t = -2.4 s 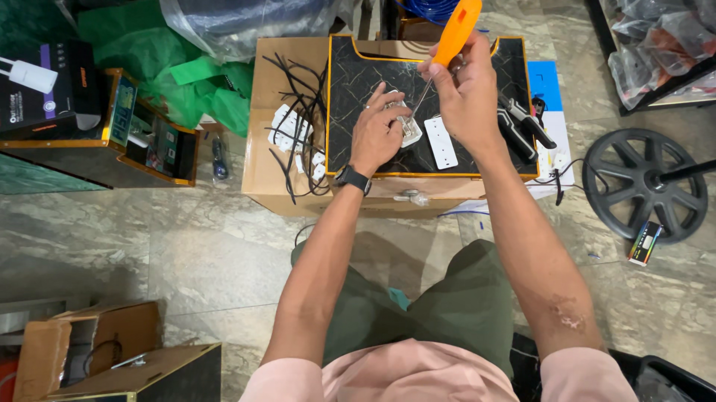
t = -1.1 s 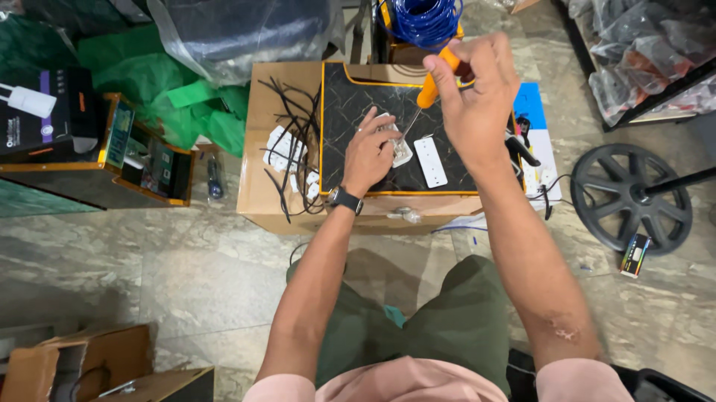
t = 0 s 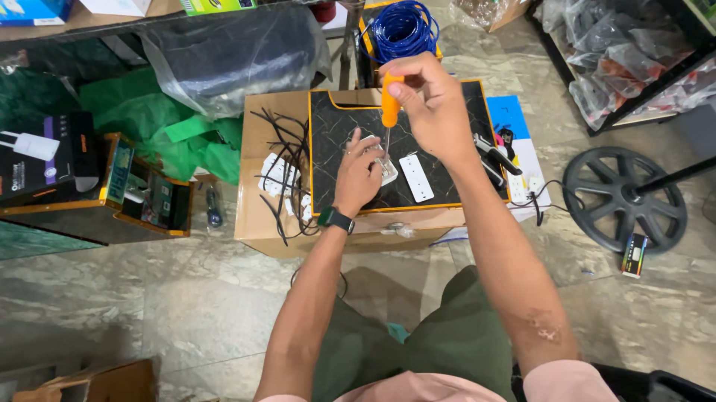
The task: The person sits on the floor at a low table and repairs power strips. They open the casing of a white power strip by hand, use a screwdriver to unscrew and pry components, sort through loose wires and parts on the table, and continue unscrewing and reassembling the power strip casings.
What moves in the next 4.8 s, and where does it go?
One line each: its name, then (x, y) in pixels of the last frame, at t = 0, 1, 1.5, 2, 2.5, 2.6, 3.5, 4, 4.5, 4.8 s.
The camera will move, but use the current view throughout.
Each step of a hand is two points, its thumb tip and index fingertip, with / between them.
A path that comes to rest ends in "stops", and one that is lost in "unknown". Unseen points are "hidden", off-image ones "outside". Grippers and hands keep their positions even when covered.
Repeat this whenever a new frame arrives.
orange-handled screwdriver: (389, 115) (402, 113) (396, 115) (393, 117) (397, 118) (403, 118) (394, 115) (398, 115) (400, 116) (406, 112)
left hand: (375, 165)/(382, 152) (392, 155)/(387, 149) (391, 156)/(389, 148) (392, 157)/(389, 149) (392, 161)/(384, 151) (394, 162)/(385, 152) (387, 158)/(386, 151) (374, 153)/(384, 148) stops
right hand: (391, 85)/(395, 76) (407, 77)/(412, 64) (394, 87)/(401, 69) (391, 95)/(397, 56) (382, 148)/(390, 140) (384, 148)/(391, 138) (388, 144)/(388, 124) (389, 142)/(392, 128) (385, 144)/(388, 133) (389, 146)/(391, 128)

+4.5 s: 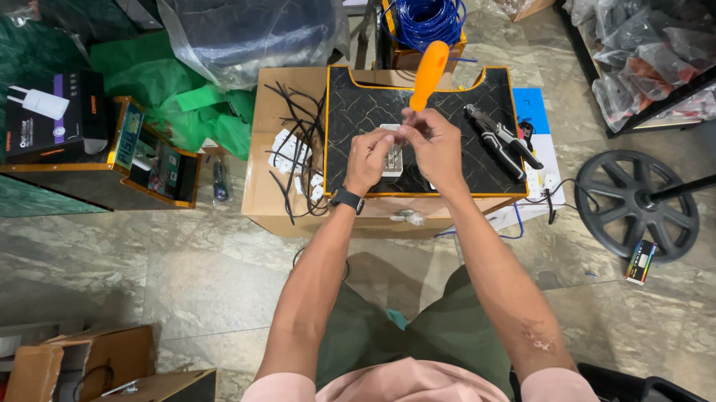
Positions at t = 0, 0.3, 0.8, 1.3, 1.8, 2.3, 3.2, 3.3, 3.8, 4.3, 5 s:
orange-handled screwdriver: (420, 99) (426, 96) (446, 92) (500, 90) (513, 124) (517, 131) (420, 97) (418, 98) (417, 96) (410, 97) (393, 109)
left hand: (389, 137)/(399, 136) (388, 140)/(401, 136) (384, 143)/(399, 131) (401, 140)/(401, 136) (429, 141)/(434, 138) (428, 128)/(436, 126) (381, 149)/(389, 135) (380, 149)/(390, 138) (380, 153)/(390, 143) (393, 146)/(392, 141) (405, 175)/(397, 150)
right hand: (402, 128)/(406, 117) (405, 130)/(409, 111) (423, 117)/(423, 101) (466, 110)/(472, 99) (495, 140)/(498, 136) (492, 145)/(495, 139) (403, 119)/(409, 103) (403, 120)/(407, 102) (401, 122)/(407, 107) (401, 106)/(425, 74) (395, 75)/(395, 60)

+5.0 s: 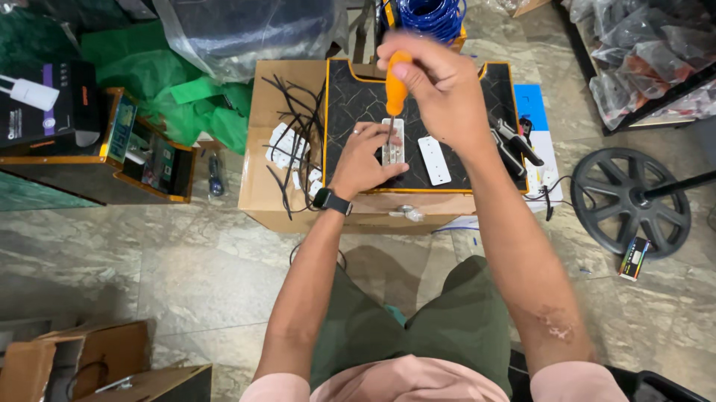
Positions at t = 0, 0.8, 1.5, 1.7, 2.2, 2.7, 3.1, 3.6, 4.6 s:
orange-handled screwdriver: (395, 103) (408, 102) (413, 94) (404, 98) (414, 91) (413, 90) (416, 83) (415, 90) (512, 94)
left hand: (404, 171)/(397, 145) (404, 169)/(397, 138) (403, 169)/(398, 136) (403, 169)/(397, 137) (403, 168)/(398, 140) (404, 169)/(397, 140) (405, 169)/(396, 138) (394, 160)/(395, 137) (376, 134)/(377, 130)
right hand: (397, 69)/(397, 53) (409, 71)/(425, 39) (415, 62)/(428, 42) (414, 67)/(420, 45) (410, 61)/(423, 30) (395, 104)/(406, 76) (407, 111)/(405, 88) (404, 118)/(400, 95) (490, 119)/(491, 111)

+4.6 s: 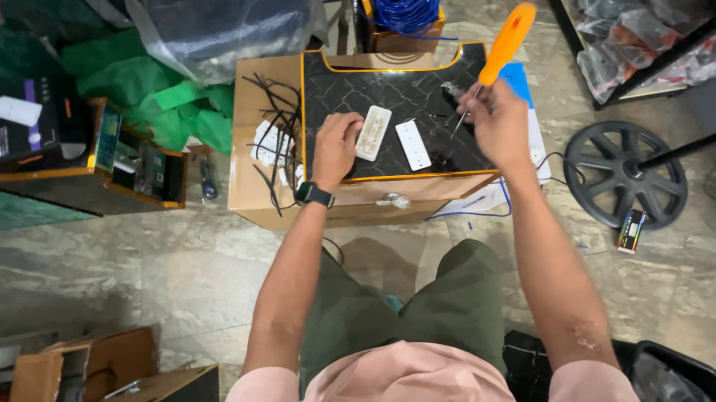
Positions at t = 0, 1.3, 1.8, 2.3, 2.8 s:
orange-handled screwdriver: (490, 74) (469, 96) (428, 74) (413, 75) (413, 81)
left hand: (358, 125)/(359, 120) (369, 137)/(359, 111) (384, 148)/(386, 127) (385, 147)/(387, 129) (383, 141)/(386, 120)
right hand: (470, 100)/(471, 92) (445, 116)/(448, 107) (419, 88)/(461, 30) (408, 86)/(436, 29) (404, 91)/(424, 54)

